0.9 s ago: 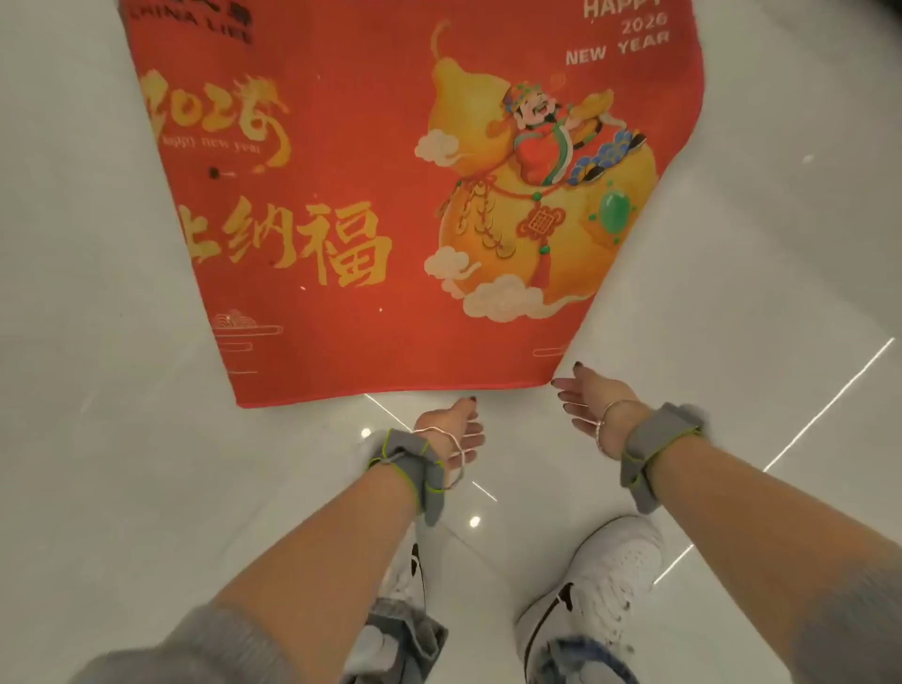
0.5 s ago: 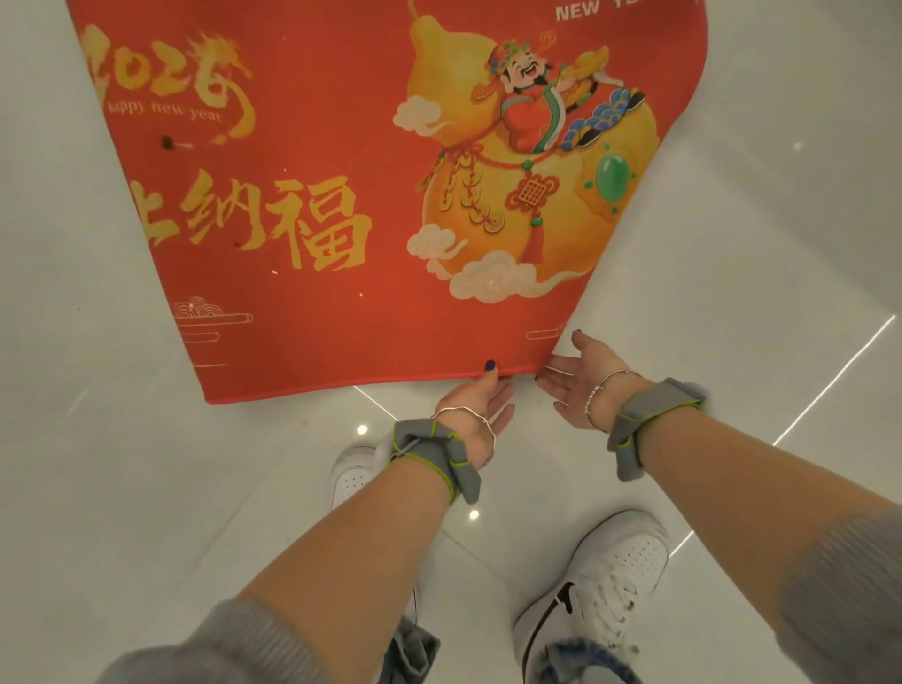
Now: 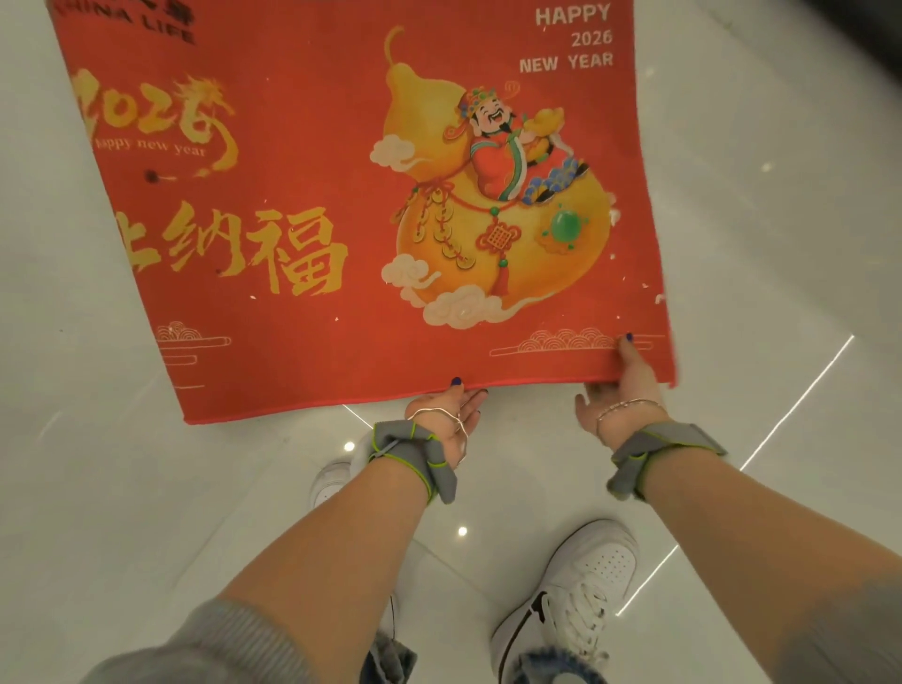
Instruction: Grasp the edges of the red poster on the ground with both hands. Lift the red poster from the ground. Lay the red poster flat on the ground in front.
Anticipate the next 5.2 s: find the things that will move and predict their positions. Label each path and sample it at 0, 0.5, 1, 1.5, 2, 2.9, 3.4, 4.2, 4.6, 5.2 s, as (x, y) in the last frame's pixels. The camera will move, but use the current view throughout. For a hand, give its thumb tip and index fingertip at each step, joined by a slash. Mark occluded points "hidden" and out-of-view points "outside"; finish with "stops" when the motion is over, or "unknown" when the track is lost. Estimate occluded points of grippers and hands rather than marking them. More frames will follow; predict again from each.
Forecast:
red New Year poster mat: (317, 162) (308, 164) (293, 195) (305, 186) (321, 191) (284, 208) (309, 206) (359, 193) (500, 211) (765, 353)
left hand: (464, 388)/(471, 389) (461, 391)/(471, 387) (301, 440)/(300, 439) (188, 439)/(227, 439) (172, 413)/(211, 397) outside (187, 401)/(199, 394) (201, 400)/(194, 402) (353, 368)/(357, 360) (642, 382)/(636, 370)
right hand: (609, 332)/(594, 336) (629, 354)/(636, 350) (435, 382)/(430, 385) (271, 399)/(274, 431) (244, 398)/(243, 408) (242, 389)/(229, 398) (263, 388)/(278, 387) (486, 352)/(505, 329) (687, 371)/(719, 362) outside

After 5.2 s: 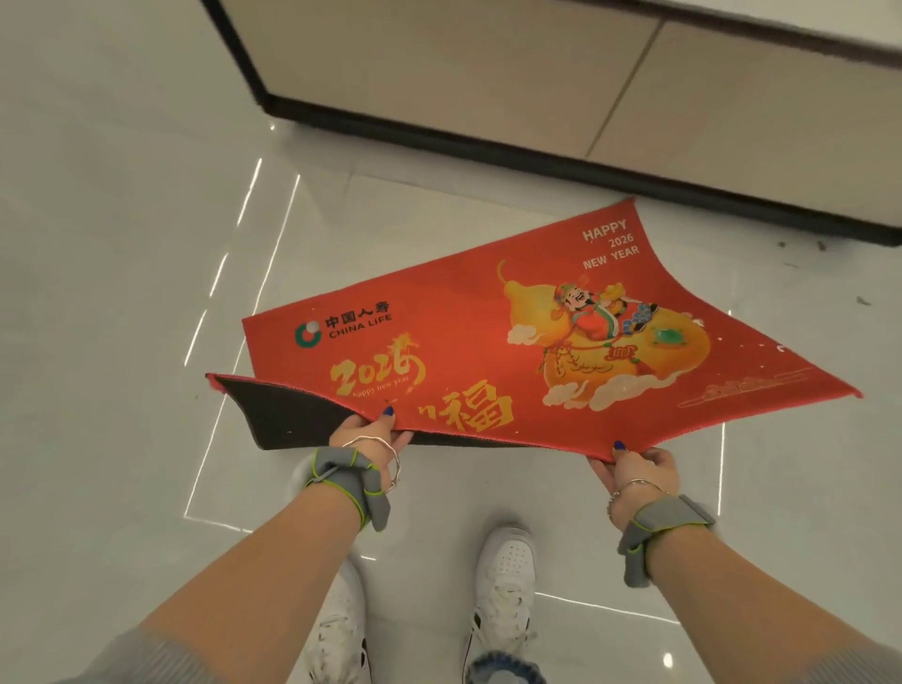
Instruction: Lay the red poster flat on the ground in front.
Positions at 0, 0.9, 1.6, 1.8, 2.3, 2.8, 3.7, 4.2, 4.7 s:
red New Year poster mat: (476, 360) (557, 371) (568, 327) (571, 291) (567, 255) (556, 258) (548, 295) (543, 310) (543, 317)
left hand: (392, 415)/(392, 408) (463, 477)/(456, 471) (486, 348)/(467, 331) (485, 297)/(465, 289) (471, 279)/(454, 277) (460, 280)/(442, 268) (439, 387)/(432, 378) (435, 408)/(443, 403) (441, 444)/(434, 445)
right hand: (617, 456)/(636, 453) (644, 498)/(649, 485) (659, 434)/(664, 409) (669, 386)/(675, 365) (669, 357)/(679, 336) (653, 361)/(661, 348) (617, 422)/(628, 411) (598, 443)/(603, 436) (590, 466)/(585, 461)

